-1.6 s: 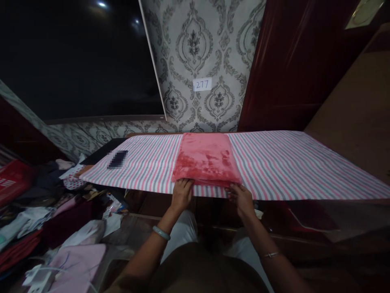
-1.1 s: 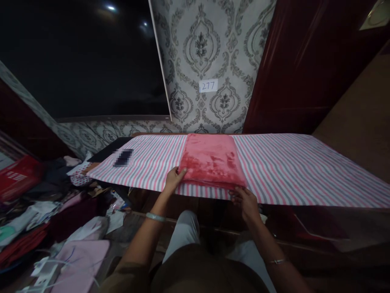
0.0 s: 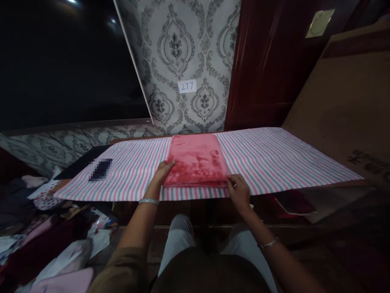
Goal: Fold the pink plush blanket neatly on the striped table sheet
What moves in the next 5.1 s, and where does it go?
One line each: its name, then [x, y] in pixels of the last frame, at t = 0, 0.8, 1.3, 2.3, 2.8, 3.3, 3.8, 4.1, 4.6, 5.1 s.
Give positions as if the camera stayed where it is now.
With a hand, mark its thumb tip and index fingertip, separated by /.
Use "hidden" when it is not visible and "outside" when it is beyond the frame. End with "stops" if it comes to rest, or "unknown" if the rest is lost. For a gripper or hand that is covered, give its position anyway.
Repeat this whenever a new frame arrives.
left hand: [176, 161]/[173, 162] [177, 149]/[175, 150] [177, 148]/[168, 145] [194, 166]/[190, 154] stops
right hand: [229, 180]/[226, 177] [218, 186]/[209, 170] [214, 183]/[209, 171] [200, 153]/[198, 148] [205, 136]/[204, 136] [205, 137]/[205, 134] [204, 136]/[203, 136] [203, 136]/[202, 138] [194, 147]/[196, 140] [198, 139]/[199, 135]

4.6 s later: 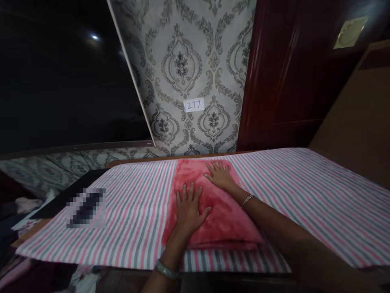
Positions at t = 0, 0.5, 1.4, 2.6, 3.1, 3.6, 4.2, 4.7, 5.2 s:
pink plush blanket: [209, 204] [209, 204] [209, 204] [209, 204] [209, 204] [211, 206] [212, 205] [209, 201] [223, 219]
left hand: [208, 208]/[200, 188] [198, 167]/[195, 163] [196, 173]/[191, 165] [165, 230]/[165, 204] [173, 236]/[170, 213] [167, 233]/[177, 216] [170, 203]/[180, 188] [164, 202]/[171, 187] [141, 195]/[147, 175]
right hand: [205, 175]/[207, 165] [209, 164]/[210, 159] [210, 182]/[214, 171] [268, 242]/[258, 216] [258, 241]/[257, 217] [257, 244]/[252, 221] [239, 239]/[243, 217] [266, 222]/[247, 199] [335, 206]/[303, 172]

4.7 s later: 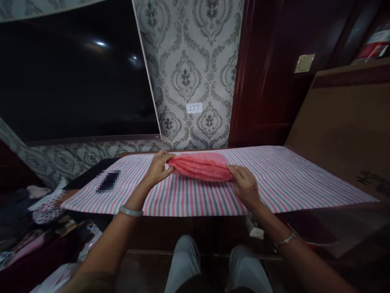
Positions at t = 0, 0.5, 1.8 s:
pink plush blanket: [201, 166] [206, 160] [201, 193]
left hand: [172, 166]/[177, 158] [168, 144]/[168, 139] [175, 163]/[180, 167]
right hand: [235, 177]/[224, 164] [251, 147]/[239, 134] [228, 169]/[221, 173]

